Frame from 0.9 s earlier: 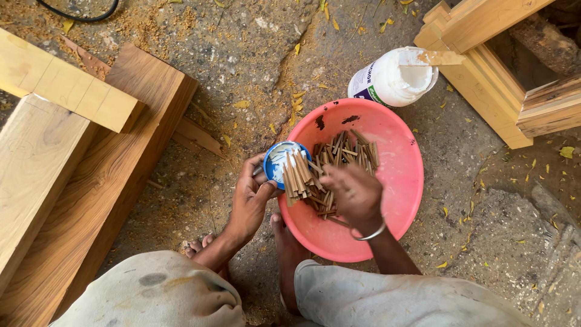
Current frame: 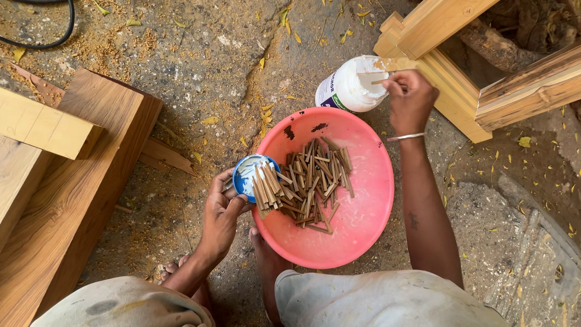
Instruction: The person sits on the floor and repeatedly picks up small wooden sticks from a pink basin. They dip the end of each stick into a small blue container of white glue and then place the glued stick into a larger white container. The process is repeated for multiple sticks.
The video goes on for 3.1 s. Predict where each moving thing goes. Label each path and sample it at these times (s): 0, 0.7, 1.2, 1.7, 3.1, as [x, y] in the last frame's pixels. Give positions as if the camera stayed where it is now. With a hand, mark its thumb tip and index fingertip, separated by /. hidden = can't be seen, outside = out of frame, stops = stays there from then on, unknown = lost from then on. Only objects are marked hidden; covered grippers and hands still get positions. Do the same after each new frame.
small wooden stick: [380, 82] [379, 79] [388, 95] [288, 167] [286, 170]
right hand: [387, 82]/[391, 79] [393, 76]/[396, 78] [402, 96]/[402, 99] [306, 177]/[309, 174] [292, 183]/[298, 178]

